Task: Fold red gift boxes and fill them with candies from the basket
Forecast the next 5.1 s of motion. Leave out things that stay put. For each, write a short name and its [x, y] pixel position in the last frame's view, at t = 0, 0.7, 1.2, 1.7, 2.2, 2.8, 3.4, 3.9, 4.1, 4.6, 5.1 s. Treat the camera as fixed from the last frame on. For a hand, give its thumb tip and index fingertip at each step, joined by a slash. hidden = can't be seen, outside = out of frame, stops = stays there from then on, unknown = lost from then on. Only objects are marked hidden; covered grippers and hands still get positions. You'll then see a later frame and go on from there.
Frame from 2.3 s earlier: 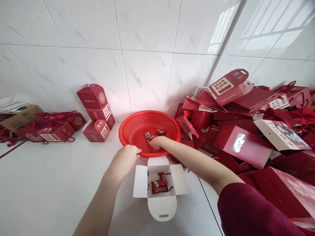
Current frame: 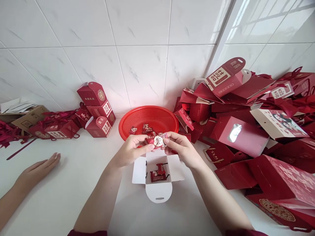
red gift box with gold characters: [158, 172] [158, 172] [158, 174] [158, 174] [160, 182] [161, 185] [158, 180] [157, 175] [158, 175] [159, 181] [159, 186]
red and white wrapped candy: [157, 140] [162, 169] [166, 174] hidden hidden hidden hidden hidden hidden hidden hidden
left hand: [155, 145]/[156, 146] [138, 139]/[139, 140] [144, 183]/[147, 168] [155, 188]/[158, 178] [153, 179]/[151, 164] [164, 199]/[161, 176] [154, 191]/[158, 178] [161, 191]/[154, 167] [162, 189]/[157, 168] [165, 198]/[159, 175] [160, 201]/[161, 179]
right hand: [164, 139]/[163, 143] [165, 152]/[158, 150] [189, 162]/[183, 160] [172, 192]/[166, 179] [169, 183]/[166, 162] [170, 189]/[161, 175] [167, 194]/[160, 174] [169, 191]/[164, 169] [170, 195]/[165, 174] [166, 200]/[161, 172] [168, 196]/[160, 175]

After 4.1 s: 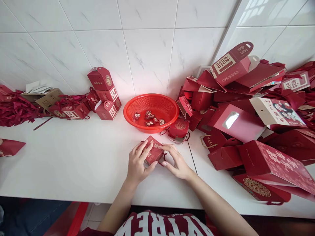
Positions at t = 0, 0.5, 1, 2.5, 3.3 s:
red gift box with gold characters: [154, 151] [155, 156] [154, 159] [99, 96] [99, 98]
left hand: [156, 160]/[153, 144] [157, 166]/[154, 149] [153, 168]/[156, 153] [108, 106]/[87, 96] [109, 110]/[94, 109]

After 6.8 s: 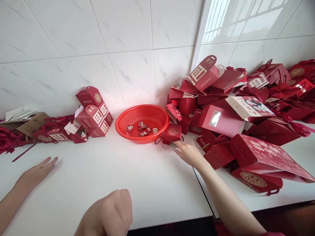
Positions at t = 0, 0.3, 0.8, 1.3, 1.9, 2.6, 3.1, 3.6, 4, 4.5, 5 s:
red gift box with cord handles: [172, 136] [163, 164] [152, 158] [158, 163] [153, 166] [150, 161] [152, 162] [153, 162] [153, 161] [155, 159] [156, 159]
right hand: [175, 149]/[174, 147] [175, 147]/[177, 159] [167, 153]/[164, 150] [170, 149]/[171, 150] [167, 149]/[165, 151] [161, 165]/[157, 151] [159, 171]/[155, 168] [160, 167]/[157, 170] [159, 167]/[156, 164] [164, 160]/[162, 160] [165, 154]/[165, 150]

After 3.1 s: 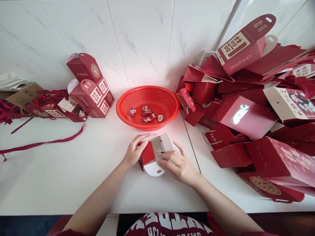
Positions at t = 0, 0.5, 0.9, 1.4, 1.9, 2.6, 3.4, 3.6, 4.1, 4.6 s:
red gift box with cord handles: [155, 154] [156, 154] [156, 153] [159, 151] stops
red wrapped candy with round label: hidden hidden hidden hidden hidden hidden hidden hidden [147, 108] [154, 105]
left hand: [147, 141]/[150, 135] [146, 144]/[153, 141] [156, 163]/[156, 153] [149, 152]/[142, 157] [149, 147]/[139, 155] [151, 144]/[144, 154] [152, 108]/[148, 109] [152, 110]/[150, 106] [149, 110]/[148, 106] [161, 111]/[159, 106]
right hand: [162, 166]/[158, 162] [163, 161]/[160, 164] [162, 162]/[160, 158] [169, 154]/[166, 154] [170, 147]/[170, 141] [163, 167]/[165, 137] [163, 164]/[164, 137] [164, 164]/[164, 137] [164, 164]/[162, 140] [164, 163]/[162, 140]

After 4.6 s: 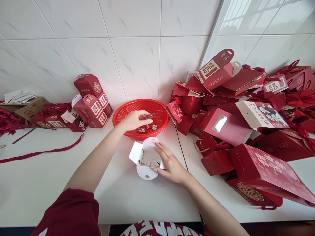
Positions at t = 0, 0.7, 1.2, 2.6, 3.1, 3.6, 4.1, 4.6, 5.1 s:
red gift box with cord handles: [150, 159] [150, 161] [149, 157] [148, 156] [148, 156] [149, 155] [150, 153] stops
red wrapped candy with round label: [146, 117] [149, 164] [148, 161] [147, 161] [146, 161] [149, 159] [150, 156] [151, 155] [152, 154]
small red wrapped candy: hidden [144, 126] hidden [143, 124] [142, 122] [148, 156] hidden hidden hidden
left hand: [152, 122]/[151, 118] [147, 180]/[149, 145] [150, 169]/[145, 143] [149, 171]/[147, 146] [148, 170]/[146, 146] [149, 167]/[147, 145] [150, 163]/[148, 147] [139, 131]/[141, 133] [150, 131]/[156, 123]
right hand: [154, 170]/[153, 149] [153, 171]/[157, 143] [143, 126]/[138, 122] [141, 127]/[142, 125] [144, 123]/[141, 123] [149, 139]/[144, 138] [151, 165]/[151, 147] stops

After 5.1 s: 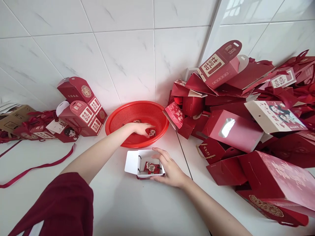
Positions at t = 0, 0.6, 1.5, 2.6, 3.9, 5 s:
red gift box with cord handles: [150, 165] [150, 165] [148, 167] [149, 170] [151, 172] [151, 176]
red and white wrapped candy: [152, 132] [142, 132] [145, 167] hidden hidden hidden
left hand: [148, 138]/[154, 128] [150, 131]/[149, 128] [138, 158]/[138, 150] [148, 184]/[151, 175] [144, 174]/[136, 152] [151, 190]/[155, 172]
right hand: [151, 181]/[151, 158] [151, 181]/[151, 158] [151, 181]/[153, 154] [155, 180]/[166, 160] [155, 173]/[159, 150] [159, 175]/[154, 162]

